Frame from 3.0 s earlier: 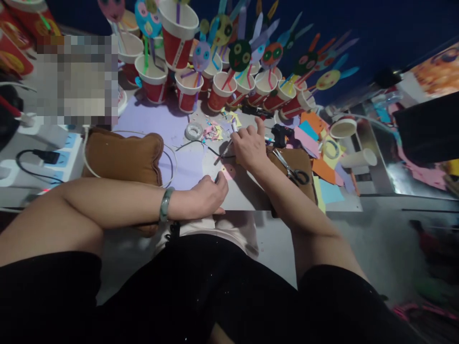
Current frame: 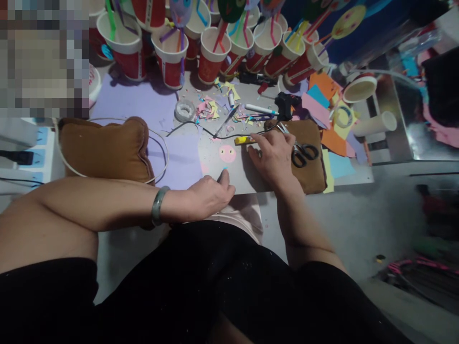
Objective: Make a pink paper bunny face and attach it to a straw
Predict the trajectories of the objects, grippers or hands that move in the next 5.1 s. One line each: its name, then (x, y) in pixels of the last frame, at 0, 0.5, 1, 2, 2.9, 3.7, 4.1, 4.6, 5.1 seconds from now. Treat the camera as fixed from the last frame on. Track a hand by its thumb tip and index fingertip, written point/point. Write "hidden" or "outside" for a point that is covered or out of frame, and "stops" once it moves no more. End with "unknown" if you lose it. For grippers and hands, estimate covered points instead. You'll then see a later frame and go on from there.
yellow glue stick: (245, 140) (253, 137) (245, 156) (240, 160) (242, 162) (255, 147) (253, 147) (251, 150) (241, 165)
left hand: (225, 198)/(224, 187) (228, 198)/(226, 186) (228, 200)/(226, 174) (228, 201)/(225, 175) (227, 201)/(226, 175) (227, 200)/(225, 177) (227, 199)/(223, 177) (226, 199)/(220, 179) (225, 198)/(226, 174)
right hand: (250, 148)/(247, 139) (250, 143)/(251, 141) (238, 158)/(244, 155) (232, 162)/(236, 160) (232, 164)/(238, 159) (251, 154)/(251, 142) (247, 168)/(247, 158) (251, 157)/(252, 152) (239, 168)/(239, 165)

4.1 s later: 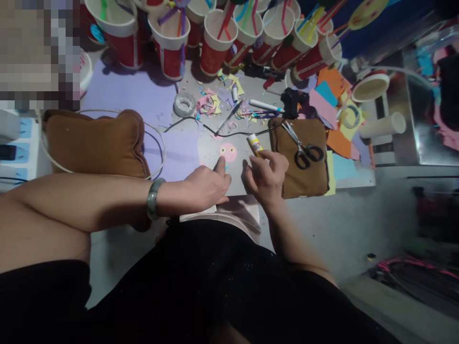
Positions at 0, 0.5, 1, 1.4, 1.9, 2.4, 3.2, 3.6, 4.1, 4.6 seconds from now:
yellow glue stick: (256, 146) (254, 149) (242, 165) (241, 163) (260, 158) (243, 166) (259, 161) (256, 158) stops
right hand: (248, 167)/(249, 157) (253, 156)/(254, 151) (241, 168)/(241, 165) (240, 166)/(240, 162) (258, 162)/(261, 157) (242, 171)/(243, 166) (252, 167)/(257, 156) (221, 193)/(223, 169) (234, 196)/(230, 196) (236, 174)/(234, 174)

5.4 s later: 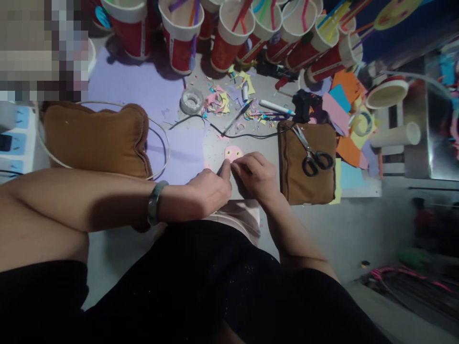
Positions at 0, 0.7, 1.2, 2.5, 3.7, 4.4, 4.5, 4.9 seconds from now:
right hand: (233, 163)/(234, 163) (237, 167)/(237, 165) (233, 173)/(232, 162) (234, 176)/(234, 163) (235, 176)/(238, 166) (232, 178)/(233, 163) (233, 178)/(233, 163) (236, 175)/(238, 167)

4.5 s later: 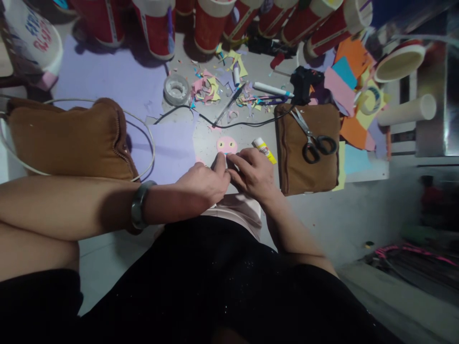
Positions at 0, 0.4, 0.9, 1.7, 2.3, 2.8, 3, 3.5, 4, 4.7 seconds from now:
left hand: (222, 190)/(222, 171) (224, 191)/(224, 178) (226, 199)/(225, 173) (226, 196)/(226, 170) (228, 195)/(229, 168) (227, 194)/(226, 169) (228, 194)/(226, 168) (226, 195)/(224, 171) (226, 193)/(222, 171) (229, 197)/(221, 193)
right hand: (227, 171)/(227, 155) (231, 168)/(233, 159) (228, 168)/(228, 154) (233, 165)/(233, 159) (235, 163)/(233, 158) (235, 163)/(232, 155) (233, 164)/(231, 155) (233, 163)/(231, 154) (234, 162)/(231, 154) (250, 174)/(246, 168)

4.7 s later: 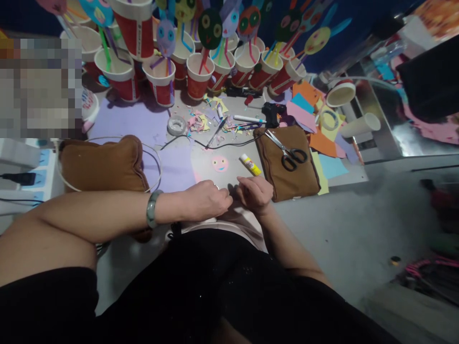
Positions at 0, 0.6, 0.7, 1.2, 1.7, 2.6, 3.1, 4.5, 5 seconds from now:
yellow glue stick: (251, 165) (251, 165) (251, 165) (251, 165) (251, 165) (250, 164) (253, 158) (242, 153) (242, 153)
black pen: (217, 132) (217, 132) (217, 132) (217, 132) (217, 132) (217, 132) (217, 132) (251, 170) (253, 172)
left hand: (225, 205)/(218, 203) (222, 204)/(221, 187) (224, 205)/(222, 189) (224, 202)/(220, 191) (222, 201)/(219, 187) (225, 204)/(220, 194) (223, 206)/(223, 182) (221, 201)/(223, 179) (217, 200)/(225, 181)
right hand: (240, 183)/(235, 178) (242, 182)/(238, 177) (242, 182)/(238, 177) (241, 183)/(237, 177) (238, 182)/(233, 178) (249, 168)/(254, 161) (251, 161)/(256, 156) (240, 171)/(238, 167) (235, 172)/(234, 167)

